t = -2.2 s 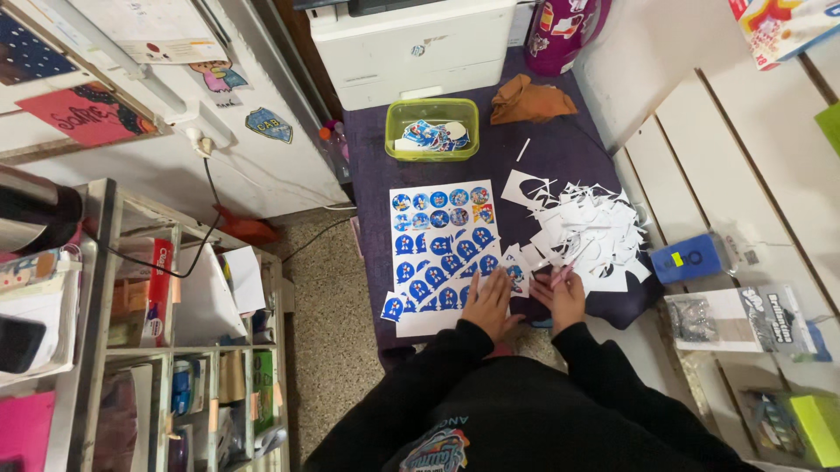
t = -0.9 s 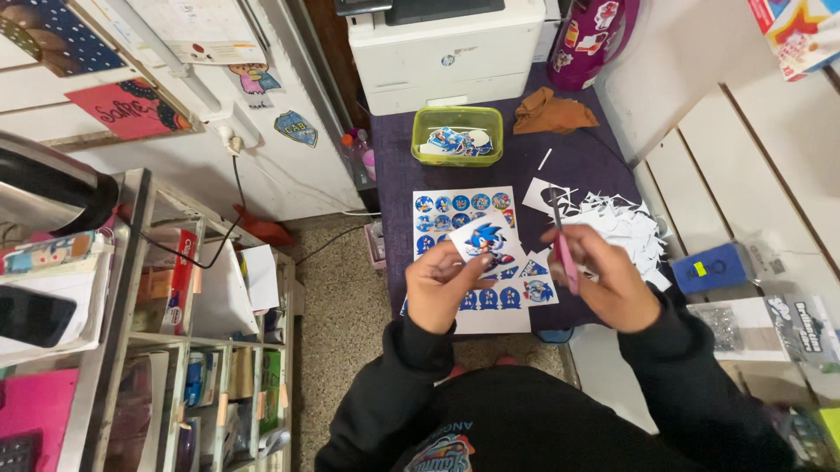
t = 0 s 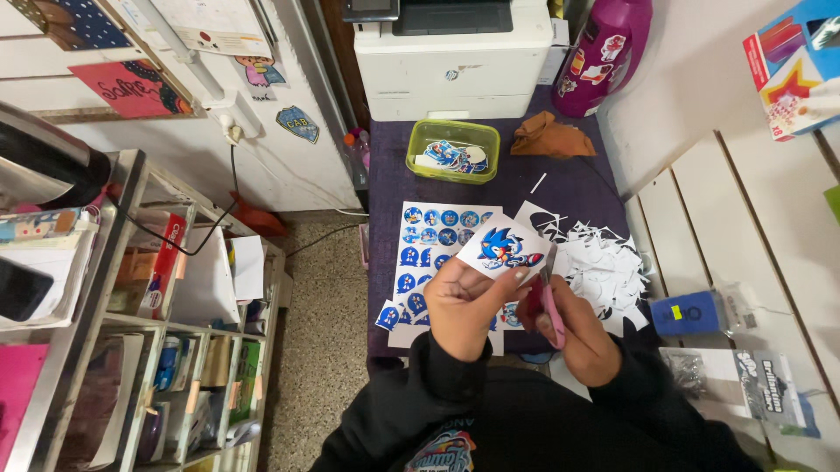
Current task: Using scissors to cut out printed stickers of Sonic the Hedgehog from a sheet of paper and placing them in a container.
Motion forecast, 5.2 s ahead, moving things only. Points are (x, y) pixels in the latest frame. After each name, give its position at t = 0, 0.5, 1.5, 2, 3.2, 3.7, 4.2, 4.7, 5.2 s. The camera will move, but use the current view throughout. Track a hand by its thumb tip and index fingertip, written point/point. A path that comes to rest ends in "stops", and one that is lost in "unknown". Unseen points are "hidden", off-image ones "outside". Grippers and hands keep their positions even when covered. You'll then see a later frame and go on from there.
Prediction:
pink-handled scissors: (549, 296) (554, 296) (549, 316) (544, 330) (559, 314) (562, 316) (568, 330) (563, 321) (564, 319)
Sonic figure sticker: (504, 249) (514, 245) (515, 266) (514, 284) (522, 275) (528, 279) (535, 285) (536, 289) (527, 292)
left hand: (528, 274)/(506, 248) (514, 267)/(492, 247) (525, 294)/(522, 310) (505, 314)/(503, 329) (525, 290)/(523, 280) (533, 294)/(523, 272) (549, 299)/(547, 292) (538, 300)/(536, 289) (520, 300)/(521, 288)
right hand: (542, 316)/(520, 303) (550, 315)/(527, 303) (546, 340)/(527, 321) (546, 348)/(522, 330) (557, 339)/(527, 332) (560, 340)/(533, 330) (552, 339)/(518, 324) (558, 337)/(533, 329) (566, 342)/(547, 331)

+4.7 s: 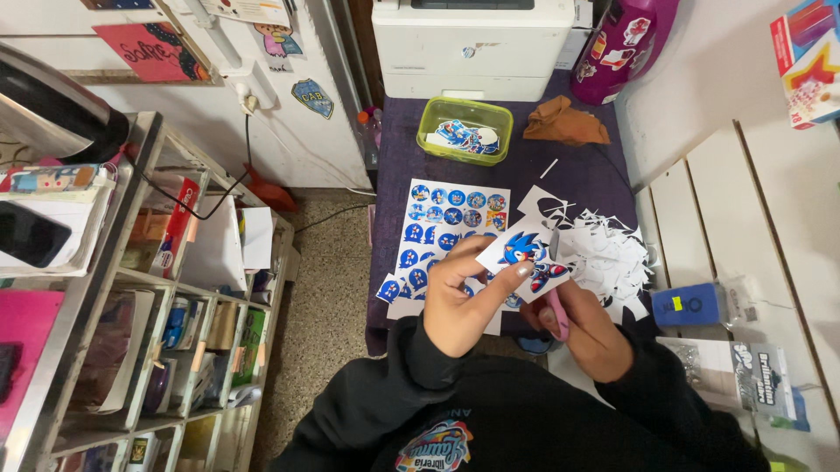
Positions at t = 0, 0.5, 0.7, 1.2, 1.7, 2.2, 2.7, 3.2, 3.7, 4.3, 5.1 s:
pink-handled scissors: (554, 295) (555, 294) (555, 298) (555, 300) (562, 307) (559, 301) (567, 317) (558, 309) (546, 311) (539, 304) (538, 310)
Sonic figure sticker: (526, 258) (519, 262) (520, 266) (522, 273) (532, 269) (522, 268) (515, 285) (523, 282) (493, 283) (495, 266) (494, 275)
left hand: (528, 267)/(527, 258) (510, 268)/(513, 258) (509, 273)/(512, 263) (519, 275)/(525, 266) (531, 274)/(537, 268) (506, 271)/(514, 269) (497, 277)/(492, 302) (509, 281)/(518, 293) (479, 272)/(470, 296) (522, 268)/(515, 280) (514, 277)/(498, 294)
right hand: (547, 310)/(524, 302) (554, 316)/(538, 306) (552, 319)/(529, 302) (551, 321)/(528, 299) (559, 315)/(536, 300) (556, 324)/(541, 310) (573, 332)/(548, 309) (554, 334)/(530, 317) (552, 332)/(529, 318) (536, 326)/(517, 305) (539, 331)/(517, 310)

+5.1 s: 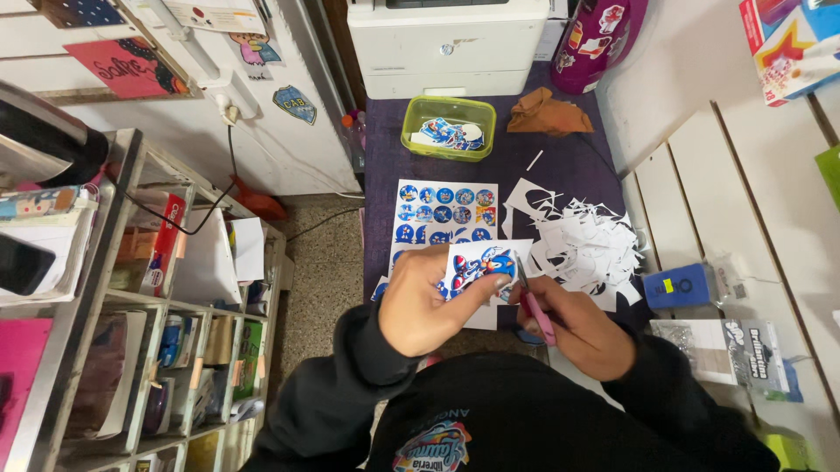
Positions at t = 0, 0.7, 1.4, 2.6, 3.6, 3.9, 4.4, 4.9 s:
pink-handled scissors: (530, 300) (533, 302) (546, 298) (553, 311) (551, 294) (554, 298) (546, 299) (543, 306)
Sonic figure sticker: (483, 269) (485, 270) (510, 268) (510, 276) (516, 254) (519, 256) (516, 259) (511, 267)
left hand: (502, 269)/(488, 288) (495, 272)/(483, 290) (528, 271)/(530, 285) (510, 282)/(500, 309) (509, 260)/(513, 275) (514, 260)/(513, 279) (510, 257)/(508, 273) (498, 264)/(485, 284)
right hand: (533, 321)/(510, 302) (537, 322)/(511, 303) (539, 315)/(515, 300) (554, 332)/(529, 317) (549, 315)/(527, 306) (551, 321)/(524, 307) (546, 319)/(523, 305) (546, 320)/(521, 296)

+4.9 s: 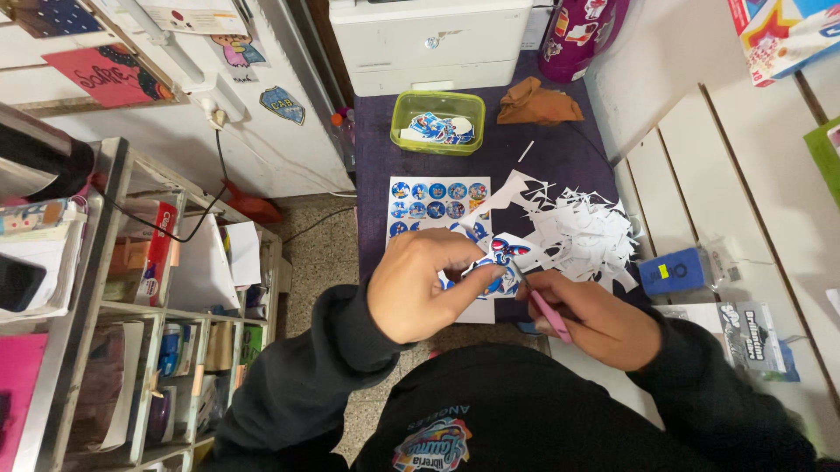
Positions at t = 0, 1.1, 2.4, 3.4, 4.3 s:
pink-handled scissors: (538, 302) (550, 293) (568, 300) (546, 281) (552, 286)
Sonic figure sticker: (503, 265) (519, 259) (552, 257) (511, 249) (494, 252)
left hand: (490, 263)/(478, 283) (506, 250)/(509, 259) (536, 260)/(537, 279) (525, 247)/(525, 238) (512, 254)/(511, 253)
right hand: (542, 315)/(516, 292) (553, 311)/(515, 281) (555, 302)/(539, 309) (541, 304)/(526, 295) (552, 302)/(530, 286)

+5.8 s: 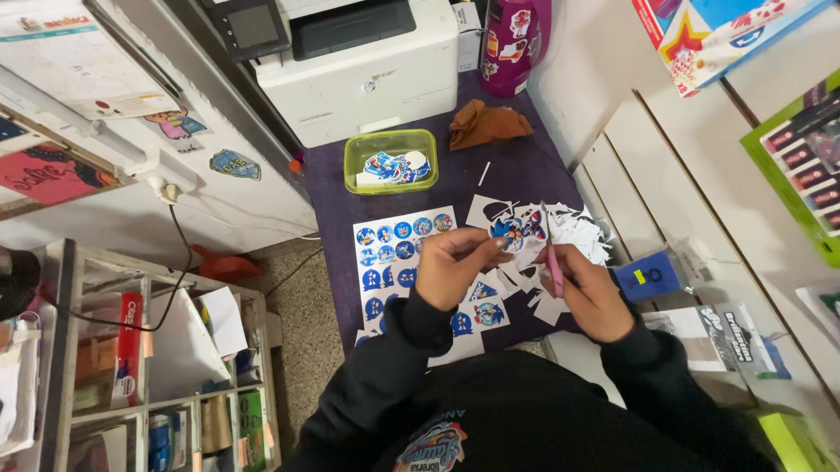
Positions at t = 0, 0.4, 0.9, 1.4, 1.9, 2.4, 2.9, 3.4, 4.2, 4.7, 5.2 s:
pink-handled scissors: (551, 256) (546, 254) (531, 267) (530, 292) (549, 284) (524, 290) (538, 401) (524, 392) (524, 385) stops
Sonic figure sticker: (516, 229) (406, 159) (393, 172) stops
rectangular blue Sonic logo sticker: (484, 288) (484, 288) (484, 288) (487, 285) (461, 273) (489, 318) (435, 376) (431, 402) (437, 392) (433, 391) (436, 399)
left hand: (505, 245)/(504, 242) (401, 166)/(398, 166) (463, 278)/(455, 268) (498, 291)/(475, 273) (443, 258)/(421, 258) (504, 340)/(476, 311) (479, 382)/(474, 377) (469, 402)/(479, 422) (473, 394)/(473, 411) (471, 392)/(477, 410) (461, 377)/(459, 395)
right hand: (551, 273)/(537, 259) (541, 264)/(537, 262) (524, 273)/(522, 271) (523, 298)/(521, 294) (542, 294)/(537, 284) (511, 313)/(516, 278) (541, 434)/(505, 386) (534, 430)/(498, 386) (526, 418)/(504, 382) (521, 407)/(499, 381) (522, 406)/(498, 380)

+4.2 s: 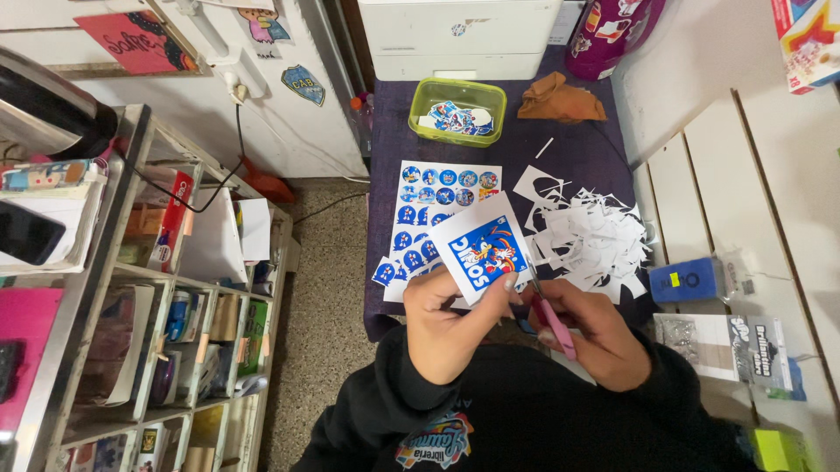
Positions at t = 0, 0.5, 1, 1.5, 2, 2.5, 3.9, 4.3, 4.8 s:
pink-handled scissors: (545, 307) (540, 302) (541, 305) (546, 304) (551, 305) (557, 313) (566, 305) (562, 307) (562, 300)
rectangular blue Sonic logo sticker: (486, 250) (483, 247) (486, 250) (496, 257) (507, 264) (515, 268) (494, 256) (494, 261) (501, 256)
left hand: (508, 278)/(503, 294) (508, 274)/(508, 293) (504, 256)/(496, 274) (514, 262)/(513, 272) (525, 269)/(528, 266) (535, 276)/(537, 268) (510, 279)/(501, 258) (511, 281)/(500, 264) (507, 282)/(505, 242)
right hand: (539, 334)/(525, 302) (537, 325)/(521, 300) (538, 325)/(520, 301) (542, 324)/(525, 298) (552, 322)/(525, 302) (551, 320)/(534, 300) (566, 332)/(547, 306) (562, 333)/(543, 314) (567, 326)/(538, 302)

